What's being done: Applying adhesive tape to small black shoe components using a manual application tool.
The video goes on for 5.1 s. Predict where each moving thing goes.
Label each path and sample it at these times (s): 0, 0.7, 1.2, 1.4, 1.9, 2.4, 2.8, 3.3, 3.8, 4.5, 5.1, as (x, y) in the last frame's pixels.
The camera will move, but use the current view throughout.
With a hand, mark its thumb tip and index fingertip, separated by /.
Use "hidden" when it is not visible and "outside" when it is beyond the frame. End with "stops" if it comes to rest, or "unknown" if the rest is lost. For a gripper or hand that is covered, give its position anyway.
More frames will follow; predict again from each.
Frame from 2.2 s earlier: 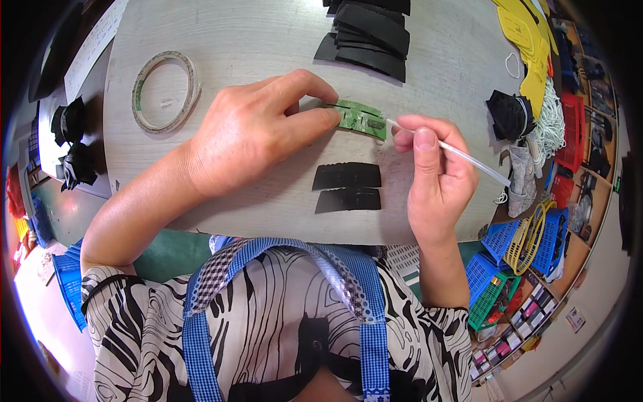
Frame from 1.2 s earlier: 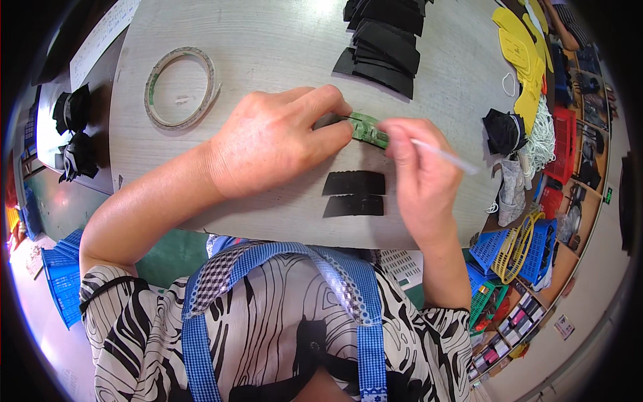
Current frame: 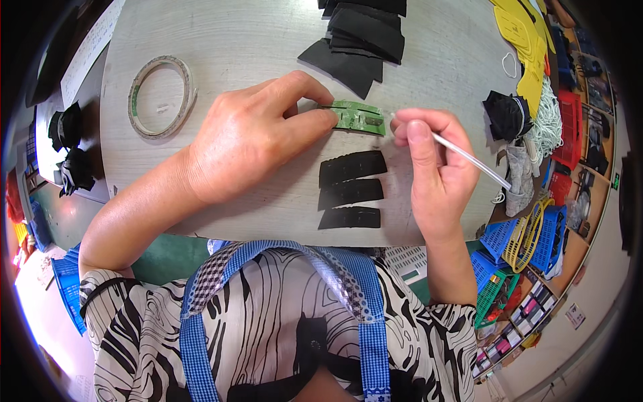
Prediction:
green plastic template: (357, 118) (349, 116) (359, 131) (358, 184) (343, 169) (340, 175) (334, 143) (353, 106) (347, 106) (350, 108) (360, 99)
thin white pen refill: (452, 149) (421, 127) (441, 119) (385, 102) (383, 106) (389, 105) (404, 154) (457, 143) (432, 120) (442, 111) (461, 116)
black shoe piece: (352, 131) (357, 142) (361, 150) stops
black shoe piece: (337, 68) (337, 68) (337, 68) (336, 62) (338, 62) (342, 63) (344, 103) (349, 119) hidden hidden (357, 158)
left hand: (306, 130)/(326, 115) (304, 138)/(333, 118) (307, 147)/(333, 132) (306, 185)/(330, 174) (279, 173)/(308, 161) (277, 180)/(304, 165) (271, 154)/(297, 139) (305, 118)/(319, 107) (300, 126)/(324, 107) (298, 130)/(323, 112) (305, 111)/(330, 97)
right hand: (406, 120)/(398, 115) (358, 115)/(364, 120) (384, 97)/(385, 95) (361, 93)/(368, 81) (366, 93)/(371, 82) (373, 90)/(377, 81) (381, 139)/(382, 131) (411, 112)/(401, 105) (362, 106)/(367, 111) (381, 100)/(383, 103) (437, 91)/(408, 77)

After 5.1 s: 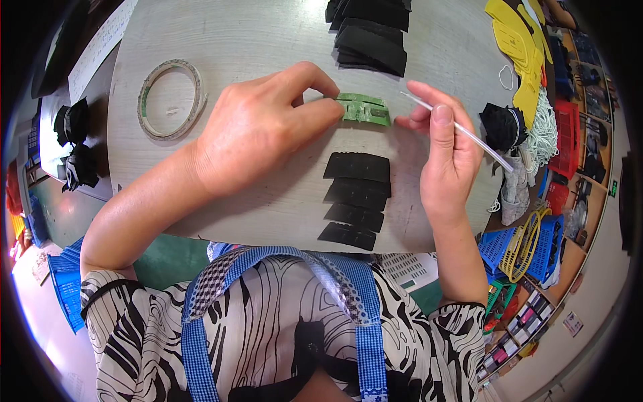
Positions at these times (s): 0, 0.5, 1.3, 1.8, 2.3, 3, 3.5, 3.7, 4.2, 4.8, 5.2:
green plastic template: (362, 110) (356, 107) (359, 107) (358, 180) (354, 138) (355, 102) (350, 103) (347, 105) (372, 165) (363, 109) (368, 109)
thin white pen refill: (457, 127) (430, 129) (444, 105) (413, 85) (447, 148) (431, 118) (418, 105) (404, 104) (407, 86) (465, 145) (453, 132)
black shoe piece: (359, 122) (358, 121) (356, 121) (361, 160) stops
black shoe piece: hidden hidden (371, 46) (368, 42) (353, 101) (353, 114) (351, 116) (359, 125) (378, 149) (365, 155) (365, 155)
black shoe piece: hidden hidden hidden hidden hidden hidden hidden hidden (368, 41) (390, 113) (367, 120)
left hand: (309, 120)/(334, 108) (313, 122)/(333, 108) (311, 128)/(331, 114) (307, 182)/(328, 172) (298, 149)/(320, 140) (317, 121)/(332, 107) (312, 127)/(332, 108) (312, 128)/(335, 109) (323, 166)/(342, 157) (308, 118)/(330, 108) (321, 116)/(338, 106)
right hand: (435, 103)/(408, 90) (382, 108)/(378, 111) (394, 97)/(393, 98) (388, 61)/(394, 53) (406, 115)/(409, 100) (382, 102)/(381, 104) (358, 102)/(364, 108) (358, 92)/(363, 95) (381, 67)/(390, 56) (447, 110)/(437, 86) (406, 110)/(400, 112)

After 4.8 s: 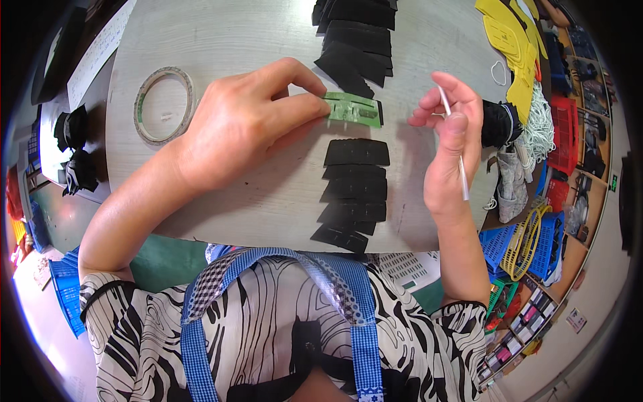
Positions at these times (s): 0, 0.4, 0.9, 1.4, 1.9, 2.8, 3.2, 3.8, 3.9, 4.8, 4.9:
green plastic template: (352, 110) (358, 109) (350, 107) (358, 110) (362, 139) (371, 113) (365, 111) (362, 150) (363, 122) (363, 100) (364, 100)
thin white pen refill: (455, 142) (442, 129) (406, 128) (437, 105) (443, 121) (444, 133) (420, 120) (418, 144) (452, 141) (434, 125) (435, 122)
black shoe piece: (379, 113) (356, 120) (356, 120) (357, 121) (350, 170) stops
black shoe piece: hidden hidden hidden hidden (354, 62) (354, 62) (354, 62) (354, 96) (359, 96) (360, 110) (361, 110)
left hand: (298, 120)/(319, 110) (311, 118)/(328, 107) (309, 125)/(331, 109) (310, 127)/(330, 112) (307, 146)/(329, 135) (328, 124)/(351, 113) (330, 129)/(352, 114) (315, 153)/(335, 144) (314, 134)/(332, 124) (320, 108)/(338, 97) (320, 109)/(341, 97)
right hand: (435, 107)/(426, 83) (394, 109)/(389, 111) (358, 108)/(364, 112) (384, 90)/(377, 89) (414, 106)/(404, 90) (392, 113)/(392, 118) (379, 103)/(382, 108) (392, 114)/(384, 98) (416, 108)/(404, 88) (388, 102)/(382, 108) (389, 101)/(384, 108)

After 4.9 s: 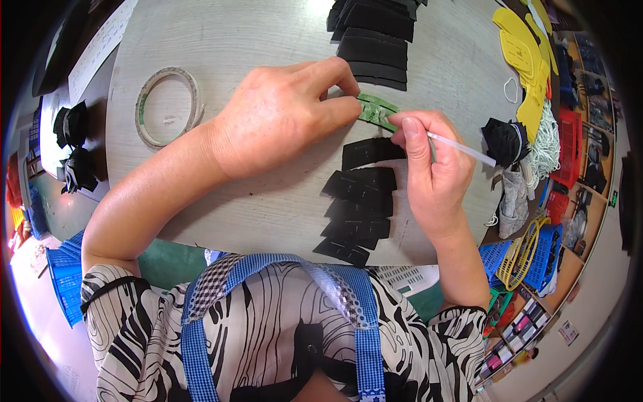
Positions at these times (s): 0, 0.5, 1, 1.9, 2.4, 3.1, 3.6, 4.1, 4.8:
green plastic template: (376, 113) (372, 115) (388, 119) (376, 190) (368, 170) (375, 119) (376, 120) (366, 120) (367, 162)
thin white pen refill: (446, 142) (445, 128) (460, 132) (401, 89) (470, 155) (443, 148) (439, 157) (417, 132) (417, 122)
black shoe piece: (373, 124) (370, 127) hidden hidden (358, 186) stops
black shoe piece: hidden hidden hidden (369, 66) (374, 114) (374, 131) (374, 131) (381, 143) (391, 160)
black shoe piece: hidden hidden hidden hidden (377, 73) (377, 73) (377, 73) (377, 73) (369, 83)
left hand: (330, 119)/(353, 108) (331, 124)/(346, 113) (339, 127)/(346, 117) (335, 191)/(344, 184) (313, 174)/(334, 165) (331, 131)/(350, 118) (329, 135)/(353, 118) (328, 137)/(353, 120) (317, 167)/(337, 158)
right hand: (402, 117)/(396, 122) (387, 107)/(384, 113) (415, 109)/(403, 109) (382, 78)/(388, 63) (440, 134)/(433, 110) (407, 126)/(397, 125) (400, 128)/(398, 130) (380, 113)/(381, 115) (394, 110)/(395, 94)

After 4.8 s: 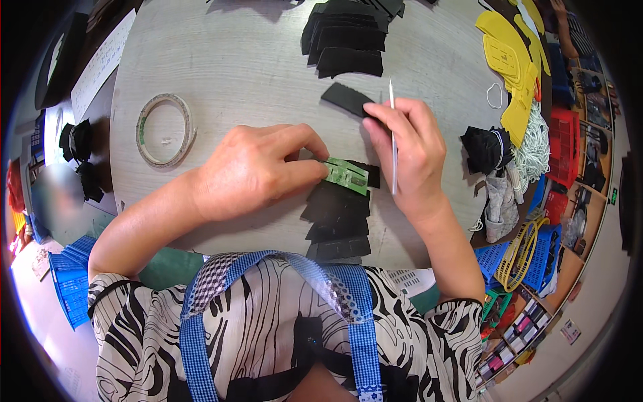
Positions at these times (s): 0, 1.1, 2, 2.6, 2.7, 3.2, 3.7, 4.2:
green plastic template: (346, 176) (348, 141) (344, 141) (356, 123) (354, 124) (351, 126) (346, 126) (353, 133)
thin white pen refill: (394, 136) (425, 164) (401, 153) (455, 149) (444, 140) (431, 146) (400, 150) (444, 118)
black shoe piece: (368, 174) (350, 192) stops
black shoe piece: (348, 100) (347, 152) (345, 162) (344, 169) stops
black shoe piece: (350, 62) (350, 62) (350, 62) (350, 62) (352, 134) (349, 136) hidden hidden
left hand: (300, 181)/(318, 174) (306, 150)/(321, 140) (302, 158)/(322, 142) (308, 134)/(326, 123) (308, 138)/(326, 127) (312, 141)/(325, 129) (308, 147)/(327, 132) (311, 153)/(326, 140)
right hand: (373, 125)/(372, 110) (382, 145)/(377, 143) (359, 138)/(361, 138) (426, 121)/(403, 100) (427, 120)/(399, 101) (387, 127)/(379, 126) (354, 131)/(357, 133) (389, 103)/(386, 100)

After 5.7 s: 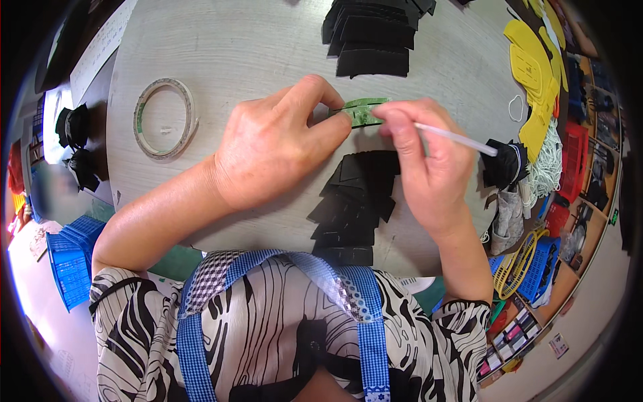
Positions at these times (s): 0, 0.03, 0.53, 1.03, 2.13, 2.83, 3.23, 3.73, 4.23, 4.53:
green plastic template: (363, 113) (363, 113) (367, 115) (369, 161) (370, 110) (382, 176) (372, 113) (374, 128) (372, 129) (368, 127)
thin white pen refill: (442, 134) (429, 133) (444, 116) (430, 159) (428, 137) (426, 120) (473, 153) (478, 147) (443, 166) (428, 162)
black shoe piece: (364, 125) (363, 126) (367, 128) (397, 158) (397, 158) hidden hidden hidden hidden hidden
black shoe piece: (373, 62) (373, 62) (373, 62) (362, 110) (368, 124) (390, 162) (373, 167) stops
black shoe piece: hidden hidden hidden (374, 56) (374, 56) (369, 65) (372, 94) (373, 142) (369, 141) (365, 141)
left hand: (324, 135)/(341, 120) (324, 135)/(342, 120) (322, 135)/(340, 121) (318, 166)/(338, 156) (327, 132)/(350, 116) (337, 174)/(356, 167) (321, 126)/(342, 113) (326, 138)/(347, 126) stops
right hand: (384, 113)/(382, 116) (380, 115)/(379, 117) (390, 105)/(389, 109) (403, 126)/(397, 97) (378, 115)/(382, 116) (406, 97)/(396, 72) (432, 104)/(420, 81) (464, 127)/(433, 99) (399, 139)/(396, 137) (382, 136)/(385, 135)

